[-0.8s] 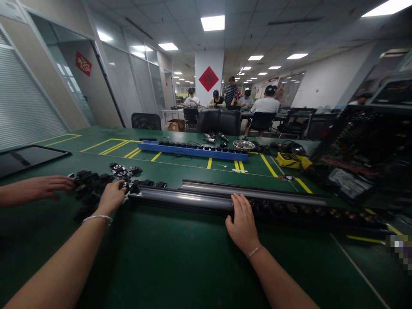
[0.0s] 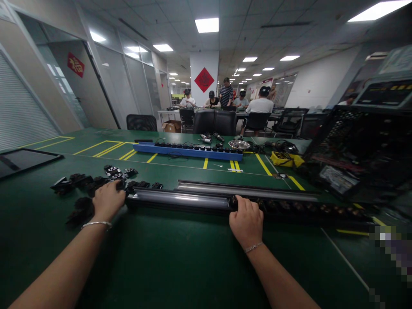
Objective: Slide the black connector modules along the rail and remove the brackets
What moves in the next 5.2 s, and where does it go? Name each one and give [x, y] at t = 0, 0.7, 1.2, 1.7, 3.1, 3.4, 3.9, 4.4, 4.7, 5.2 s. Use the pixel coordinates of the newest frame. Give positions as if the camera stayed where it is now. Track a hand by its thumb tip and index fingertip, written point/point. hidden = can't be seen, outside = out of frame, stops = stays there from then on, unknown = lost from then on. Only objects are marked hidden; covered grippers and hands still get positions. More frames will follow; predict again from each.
black connector module: [234, 203] [226, 203] [222, 202] [223, 201] [203, 198] [198, 197] [193, 197] [188, 197] [183, 196] [175, 196]
left hand: [123, 189]/[121, 181] [213, 216]/[217, 207] [222, 210]/[220, 199] [224, 204]/[222, 196] [202, 201]/[203, 192] [196, 200]/[198, 192] [191, 200]/[193, 192] [186, 199]/[188, 191] [181, 199]/[183, 191] [172, 198]/[175, 190]
right hand: [238, 211]/[237, 197] [233, 215]/[229, 199] [234, 216]/[230, 199] [234, 216]/[229, 200] [225, 213]/[227, 208] stops

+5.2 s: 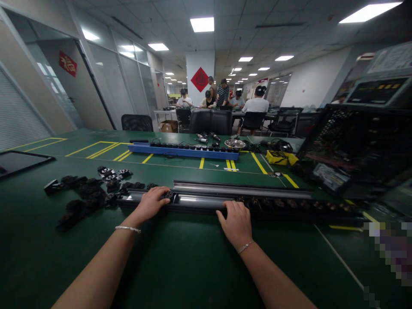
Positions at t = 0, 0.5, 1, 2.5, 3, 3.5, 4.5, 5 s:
black connector module: [170, 197] [161, 196] [152, 195] [125, 194] hidden hidden [110, 206] [110, 206]
left hand: [167, 199]/[170, 191] [159, 198]/[162, 190] [149, 198]/[152, 190] [126, 195]/[126, 188] unknown
right hand: [220, 210]/[223, 207] [221, 211]/[222, 209] [220, 211]/[222, 210] [221, 211]/[223, 211] [221, 211]/[222, 210] [221, 211]/[223, 210] [238, 204]/[241, 197] [234, 205]/[236, 196]

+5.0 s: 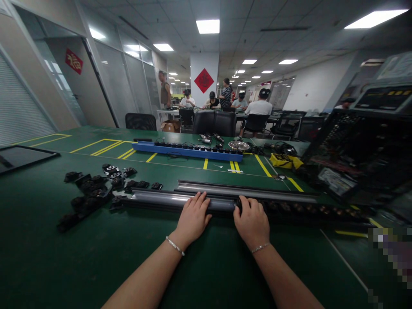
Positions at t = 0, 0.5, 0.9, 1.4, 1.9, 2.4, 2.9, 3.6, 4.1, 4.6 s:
black connector module: [238, 204] [232, 204] [227, 204] [223, 204] [217, 200] [210, 200] [200, 198] [183, 198] [173, 196] [163, 196]
left hand: [210, 216]/[212, 200] [210, 218]/[213, 203] [212, 222]/[217, 208] [214, 210]/[212, 198] [219, 205]/[218, 196] [209, 203]/[210, 195] [197, 202]/[200, 194] [180, 201]/[185, 194] [169, 201]/[174, 193] [161, 199]/[165, 191]
right hand: [239, 207]/[241, 198] [236, 212]/[234, 198] [234, 215]/[230, 198] [231, 215]/[227, 200] [230, 217]/[222, 202] [229, 216]/[222, 204] [229, 216]/[222, 209] stops

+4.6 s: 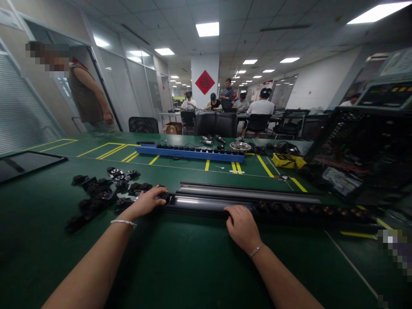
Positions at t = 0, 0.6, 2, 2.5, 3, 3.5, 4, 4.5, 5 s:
black connector module: [165, 197] [152, 196] [133, 194] [128, 194] [123, 194] [119, 194] [106, 207] stops
left hand: [164, 201]/[168, 192] [150, 199]/[154, 191] [132, 196]/[135, 190] unknown
right hand: [231, 217]/[224, 211] [231, 217]/[224, 212] [231, 217]/[225, 212] [231, 217]/[225, 211] [232, 217]/[225, 211] [232, 218]/[225, 211] [255, 206]/[253, 199] [262, 204]/[262, 201] [256, 205]/[258, 201]

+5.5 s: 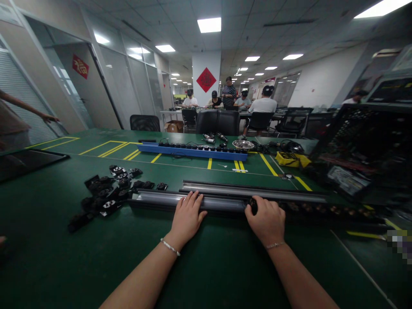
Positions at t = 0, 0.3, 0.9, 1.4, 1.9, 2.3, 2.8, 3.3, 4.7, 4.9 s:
black connector module: [252, 205] [249, 205] [241, 204] [237, 204] [226, 201] [224, 202] [221, 201] [217, 201] [191, 197] [186, 198]
left hand: [205, 211]/[203, 196] [205, 211]/[203, 196] [219, 214]/[216, 198] [228, 205]/[224, 194] [229, 207]/[226, 195] [227, 206]/[225, 196] [223, 206]/[223, 197] [218, 204]/[218, 196] [189, 201]/[191, 194] [184, 200]/[187, 193]
right hand: [251, 205]/[253, 199] [248, 206]/[250, 198] [244, 209]/[244, 198] [242, 212]/[239, 198] [239, 216]/[232, 200] [239, 215]/[233, 200] [240, 215]/[235, 200] [240, 215]/[235, 201] stops

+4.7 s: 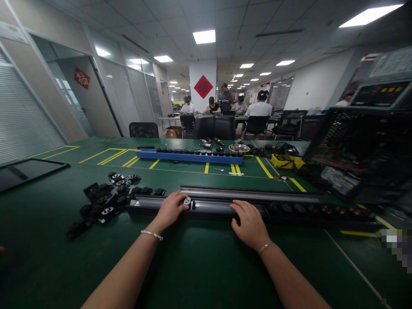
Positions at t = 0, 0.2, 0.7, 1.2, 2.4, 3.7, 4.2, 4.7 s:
black connector module: [188, 202] [183, 203] [172, 202] [163, 201] [146, 199] [137, 198] [133, 198] [122, 196]
left hand: [186, 205]/[188, 198] [181, 205]/[184, 198] [169, 204]/[173, 197] [162, 203]/[166, 196] [146, 201]/[149, 194] [139, 199]/[140, 191] [133, 199]/[135, 191] unknown
right hand: [236, 218]/[230, 206] [235, 218]/[230, 207] [236, 218]/[230, 208] [236, 219]/[230, 209] [234, 218]/[231, 214] stops

